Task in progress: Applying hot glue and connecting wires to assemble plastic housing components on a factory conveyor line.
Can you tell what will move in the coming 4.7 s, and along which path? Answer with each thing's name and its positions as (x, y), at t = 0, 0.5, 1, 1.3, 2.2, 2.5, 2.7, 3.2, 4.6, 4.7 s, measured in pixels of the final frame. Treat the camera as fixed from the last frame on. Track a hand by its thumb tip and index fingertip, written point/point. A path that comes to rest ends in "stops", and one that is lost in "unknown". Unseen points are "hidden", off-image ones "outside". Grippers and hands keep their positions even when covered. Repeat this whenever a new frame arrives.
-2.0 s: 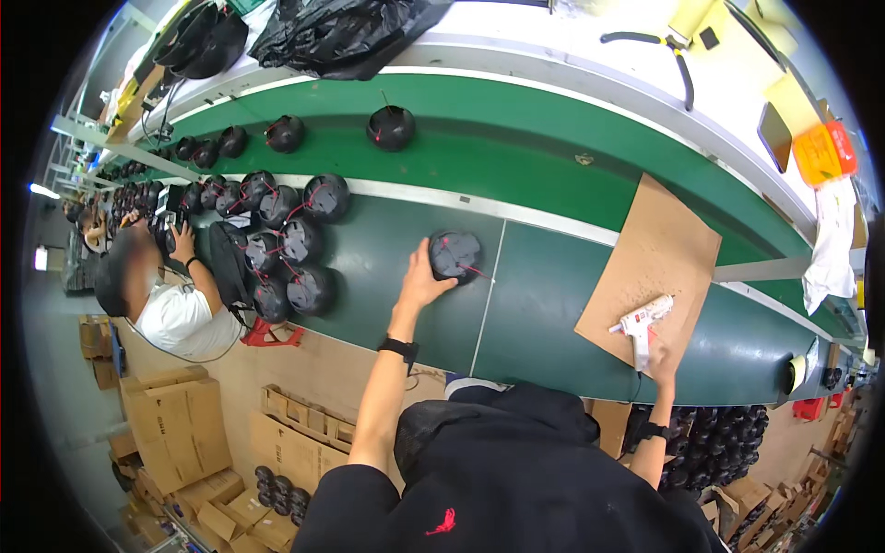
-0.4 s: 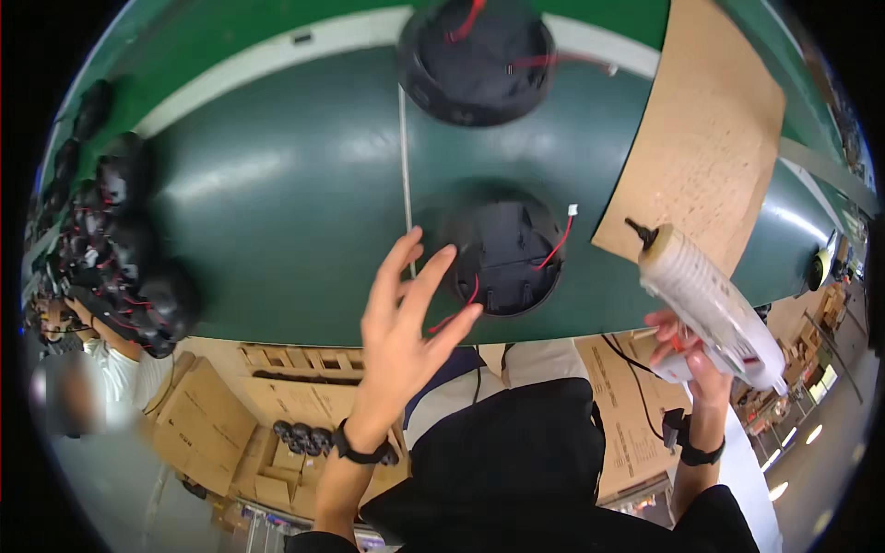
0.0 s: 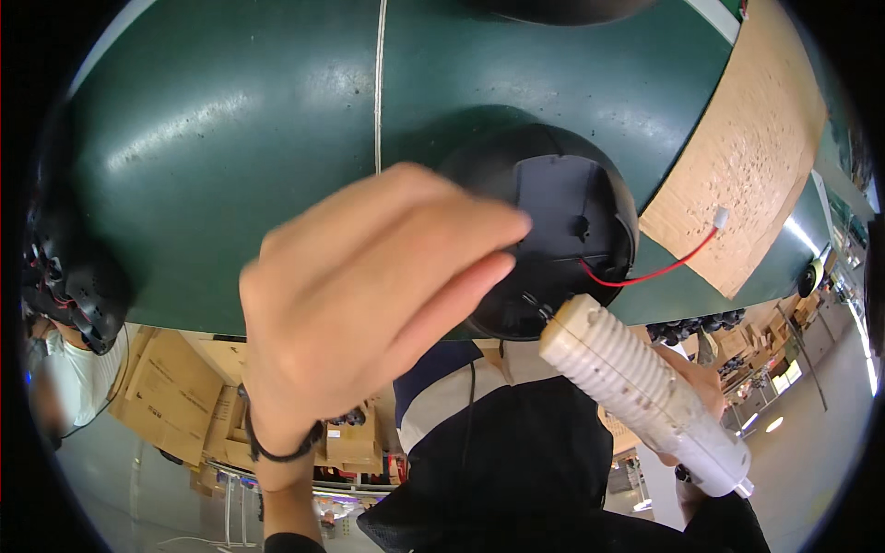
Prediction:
white hot glue gun: (647, 395) (600, 400) (598, 405) (602, 407) (611, 409) (616, 417) (645, 432) (634, 408) (643, 410) (651, 413)
left hand: (468, 249)/(493, 203) (493, 221)/(503, 185) unknown
right hand: (618, 434)/(628, 395) (595, 409)/(622, 384) (594, 414)/(624, 399) (592, 411)/(624, 404) (594, 428)/(625, 410) (608, 429)/(635, 408) (621, 437)/(648, 413) (623, 422)/(647, 406) (617, 437)/(647, 429) (629, 447)/(657, 437)

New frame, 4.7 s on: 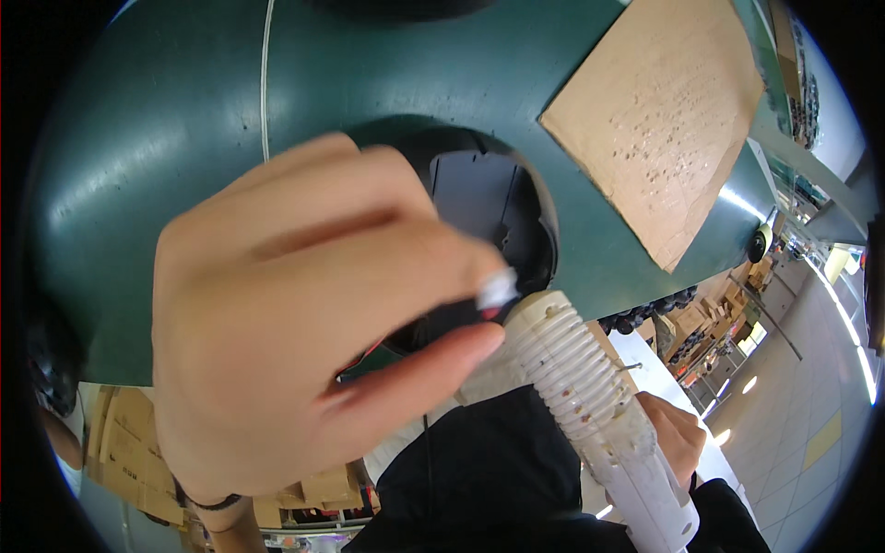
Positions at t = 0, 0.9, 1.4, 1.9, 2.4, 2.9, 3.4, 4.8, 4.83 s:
white hot glue gun: (606, 415) (748, 337) (727, 319) (682, 185) (705, 199) stops
round black plastic housing with wires: (408, 7) (408, 7) (408, 7) (408, 7) outside outside (386, 324) (272, 436) (272, 432)
round black plastic housing with wires: (463, 221) (185, 270) (168, 420) (168, 420) (298, 356) (320, 447) (381, 458) (310, 452) (307, 450)
brown cardboard sheet: (664, 122) (664, 122) (682, 94) (704, 128) stops
left hand: (436, 361)/(475, 291) (268, 358)/(118, 278) (543, 230)/(578, 177) (246, 336)/(177, 318) (356, 267)/(188, 232) (377, 371)/(216, 381) (382, 425)/(352, 439) (307, 438)/(315, 445) (304, 435)/(311, 444)
right hand: (590, 452)/(618, 437) (705, 362)/(716, 313) (696, 327)/(699, 297) (657, 211)/(692, 185) unknown

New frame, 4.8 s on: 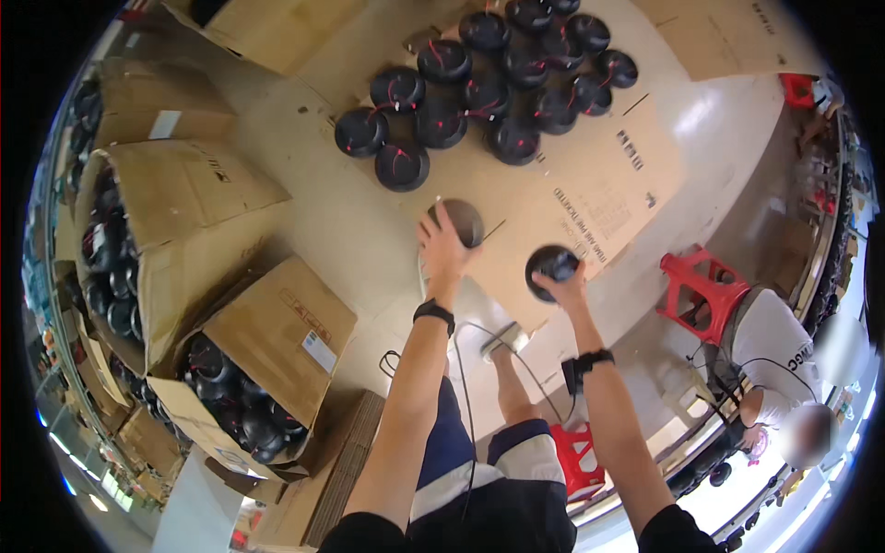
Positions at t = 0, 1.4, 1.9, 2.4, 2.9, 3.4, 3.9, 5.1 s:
round black plastic housing with wires: (552, 272) (464, 172) (464, 172) (464, 172) hidden hidden hidden hidden
round black plastic housing with wires: (455, 224) (428, 213) (428, 213) (428, 213) hidden hidden hidden hidden
left hand: (473, 253)/(429, 205) (420, 249)/(408, 219) (544, 427)/(551, 417) (551, 514)/(560, 511) (581, 538)/(581, 534) outside outside outside
right hand: (532, 279)/(577, 258) (493, 282)/(497, 279) (539, 488)/(555, 479) outside outside unknown

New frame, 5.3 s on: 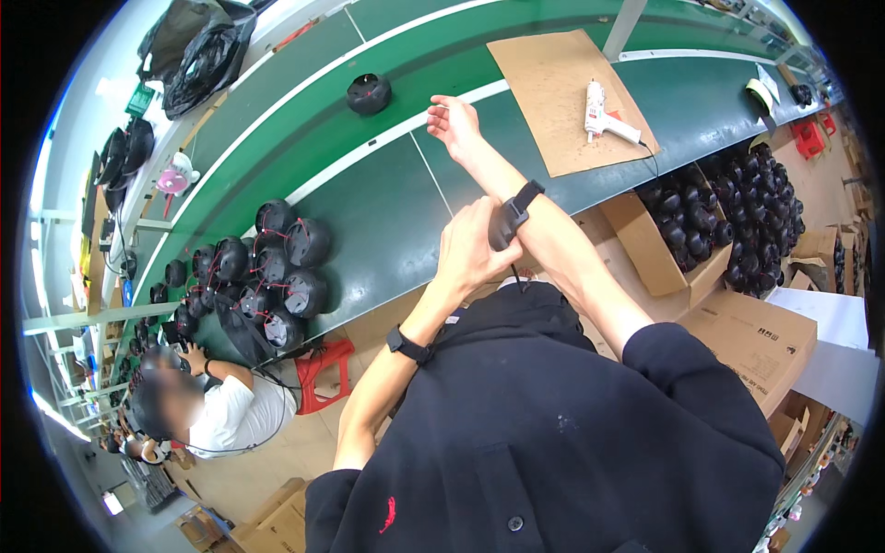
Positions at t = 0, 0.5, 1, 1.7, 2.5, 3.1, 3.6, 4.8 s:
white hot glue gun: (596, 111) (596, 111) (596, 111) (604, 120) (632, 116) (518, 169) (470, 191) (474, 185)
round black plastic housing with wires: (368, 94) (368, 94) (368, 94) (368, 94) (447, 197) (452, 190) stops
left hand: (516, 240)/(500, 209) (509, 237)/(491, 212) (516, 231)/(505, 203) (389, 174)/(370, 166) (456, 218)/(428, 180) (422, 189)/(420, 179) (417, 178)/(417, 171) (414, 187)/(414, 179)
right hand: (442, 100)/(432, 97) (416, 125)/(408, 115) (451, 66)/(438, 65) (621, 146)/(620, 118) (641, 137)/(642, 119) (537, 171)/(543, 163) (494, 208)/(495, 195) (492, 205)/(496, 195)

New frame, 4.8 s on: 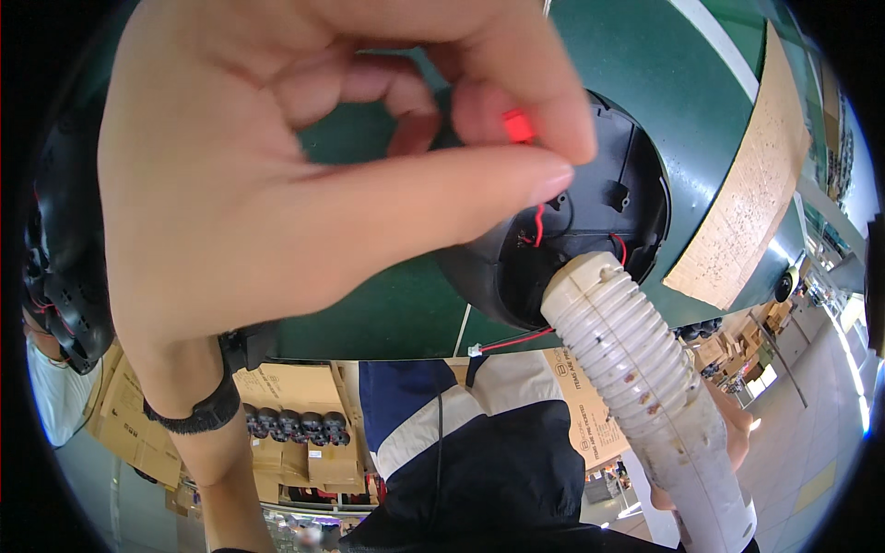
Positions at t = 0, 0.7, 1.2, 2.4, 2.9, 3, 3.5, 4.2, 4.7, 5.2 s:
white hot glue gun: (647, 394) (669, 411) (679, 408) (672, 405) (684, 397) (687, 402) (668, 406) (744, 403) (766, 267) (733, 202)
round black plastic housing with wires: (560, 218) (560, 218) (560, 218) (560, 218) (560, 218) (560, 218) (560, 218) (560, 218) (469, 189) (358, 120)
left hand: (463, 177)/(502, 147) (525, 435)/(505, 399) (556, 398)/(568, 379) (533, 401)/(559, 400) (523, 411)/(549, 420) (535, 412)/(541, 422) (495, 341)/(596, 362) (541, 311)/(508, 199) (487, 283)/(391, 81) (430, 207)/(245, 69)
right hand: (617, 436)/(642, 415) (646, 447)/(677, 386) (665, 444)/(689, 411) (660, 433)/(682, 409) (657, 417)/(681, 386) (663, 412)/(686, 378) (679, 414)/(704, 372) (716, 451)/(758, 384) (727, 272)/(747, 254) (686, 200)/(715, 186)

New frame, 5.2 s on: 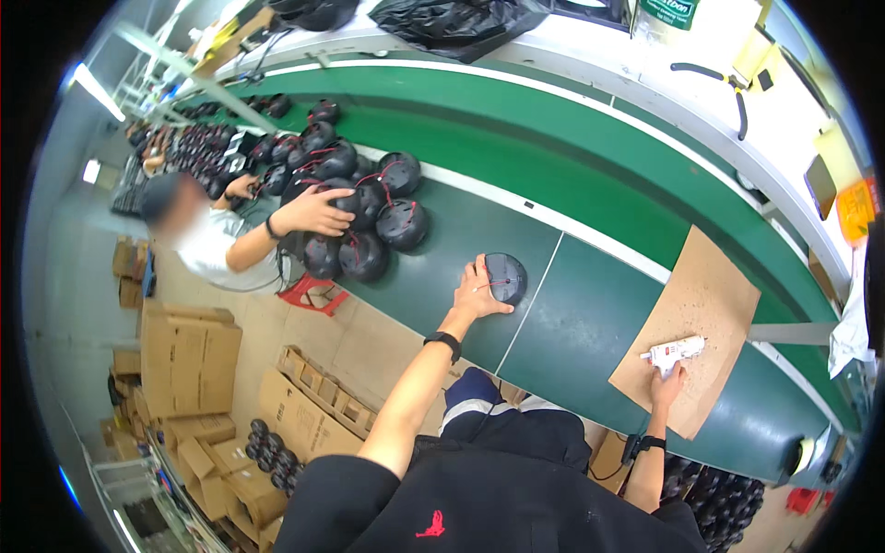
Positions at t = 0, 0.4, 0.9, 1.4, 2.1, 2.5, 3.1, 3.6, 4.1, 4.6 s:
round black plastic housing with wires: (499, 281) (500, 311) (493, 312) (499, 316) (500, 314) (500, 313) (500, 315) (496, 314) (503, 322) (499, 324)
left hand: (509, 311)/(480, 252) (514, 343)/(474, 288) (506, 344)/(462, 290) (511, 349)/(472, 293) (513, 347)/(473, 291) (514, 346)/(474, 290) (513, 347)/(473, 291) (517, 342)/(465, 298) (526, 351)/(470, 311) (522, 353)/(468, 311)

